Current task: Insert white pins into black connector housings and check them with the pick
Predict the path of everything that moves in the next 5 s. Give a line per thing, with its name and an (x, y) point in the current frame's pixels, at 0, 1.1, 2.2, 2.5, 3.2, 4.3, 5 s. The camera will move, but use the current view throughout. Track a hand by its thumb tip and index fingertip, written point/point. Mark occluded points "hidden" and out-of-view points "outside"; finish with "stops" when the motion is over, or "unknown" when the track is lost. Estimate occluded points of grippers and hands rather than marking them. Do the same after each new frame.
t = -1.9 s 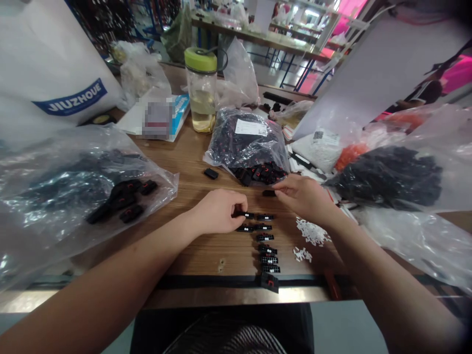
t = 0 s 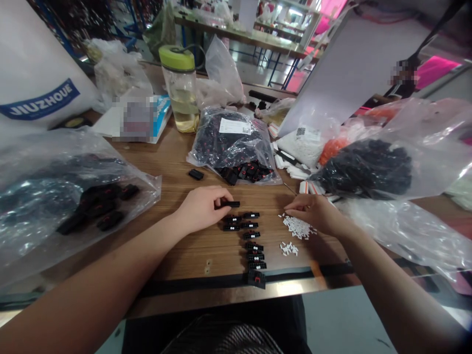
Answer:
right hand: (288, 212)/(286, 213) (235, 202)/(237, 206) (285, 210)/(284, 213) (286, 212)/(286, 217) (287, 213)/(288, 218) (235, 205)/(235, 208) (234, 205)/(236, 210)

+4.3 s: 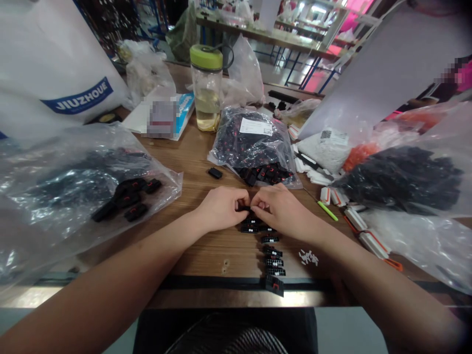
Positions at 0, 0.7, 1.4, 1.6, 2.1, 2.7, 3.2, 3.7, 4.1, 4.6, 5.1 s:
black connector housing: (215, 173) (215, 173) (215, 173) (215, 173) (216, 172) (243, 192) (248, 197) (247, 199) (245, 200) (246, 199) (249, 201)
left hand: (245, 213)/(245, 211) (246, 212)/(242, 210) (243, 216)/(247, 213) (243, 206)/(249, 204) (224, 175)/(215, 173) (241, 196)/(247, 192) (245, 200)/(250, 194) (245, 203)/(248, 199) stops
right hand: (255, 207)/(255, 211) (254, 207)/(255, 213) (270, 205)/(263, 205) (303, 202)/(296, 200) (324, 213)/(319, 214) (317, 218)/(320, 228) (316, 219)/(315, 223) (258, 200)/(258, 204) (256, 200)/(256, 204) (257, 202)/(252, 204) (304, 204)/(302, 210)

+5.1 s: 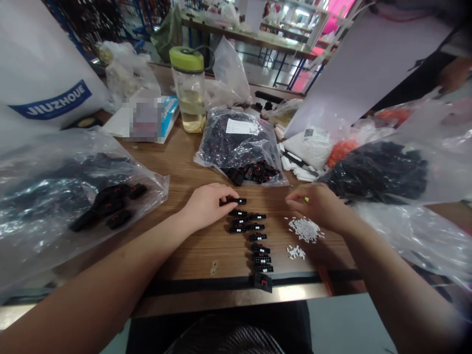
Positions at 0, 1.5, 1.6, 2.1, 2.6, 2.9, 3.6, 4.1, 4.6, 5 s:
black connector housing: hidden hidden hidden hidden (261, 170) (260, 170) (235, 194) (228, 254) (235, 253) (237, 251)
left hand: (233, 204)/(237, 200) (233, 205)/(235, 201) (234, 205)/(236, 201) (233, 205)/(236, 201) (231, 206)/(237, 202) (231, 207)/(238, 202) (242, 198)/(247, 191) (230, 257)/(239, 249) (235, 257)/(241, 251) (233, 256)/(238, 248)
right hand: (290, 201)/(288, 207) (241, 200)/(240, 203) (241, 200)/(240, 203) (242, 204)/(239, 208) (263, 174)/(255, 166) (258, 174)/(253, 166) (287, 201)/(284, 204) (311, 218)/(308, 221) (312, 213)/(313, 221) (310, 215)/(305, 217)

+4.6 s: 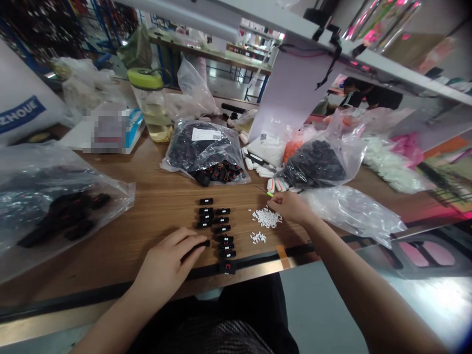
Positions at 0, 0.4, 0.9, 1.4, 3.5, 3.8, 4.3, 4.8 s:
right hand: (271, 203)/(274, 209) (269, 205)/(267, 207) (245, 213)/(245, 217) (207, 242)/(210, 245) unknown

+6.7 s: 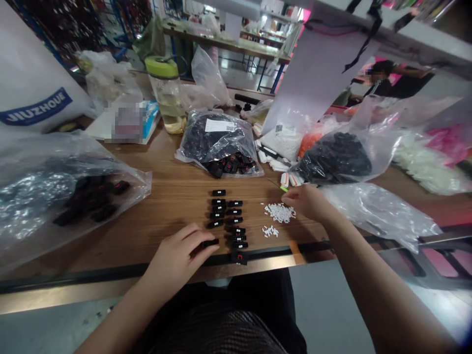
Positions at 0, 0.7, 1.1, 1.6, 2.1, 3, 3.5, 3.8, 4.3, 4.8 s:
right hand: (285, 200)/(285, 204) (286, 204)/(286, 209) (254, 220)/(254, 226) (216, 243)/(221, 248) (249, 213)/(250, 221) (265, 203)/(260, 204) (265, 202)/(263, 208) (243, 219)/(243, 225) (217, 244)/(219, 249) (216, 249)/(217, 254)

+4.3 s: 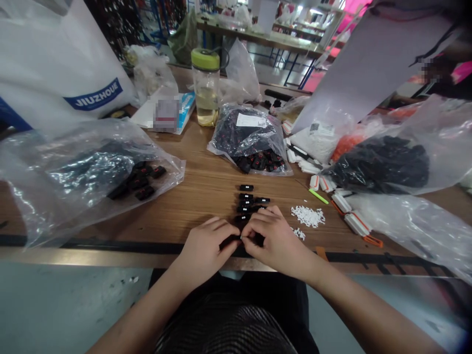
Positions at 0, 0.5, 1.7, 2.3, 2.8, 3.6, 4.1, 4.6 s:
black connector housing: (235, 238) (235, 238) (240, 230) stops
black connector housing: hidden hidden (273, 166) (277, 168) (265, 250) (239, 246) stops
left hand: (236, 240)/(239, 241) (236, 241)/(239, 240) (235, 234)/(237, 232) (235, 234)/(238, 230) (252, 268)/(257, 248) (237, 249)/(245, 244) stops
right hand: (245, 237)/(247, 242) (245, 242)/(244, 247) (272, 170)/(276, 169) (275, 172)/(272, 168) (272, 254)/(265, 253) (310, 201)/(305, 202) stops

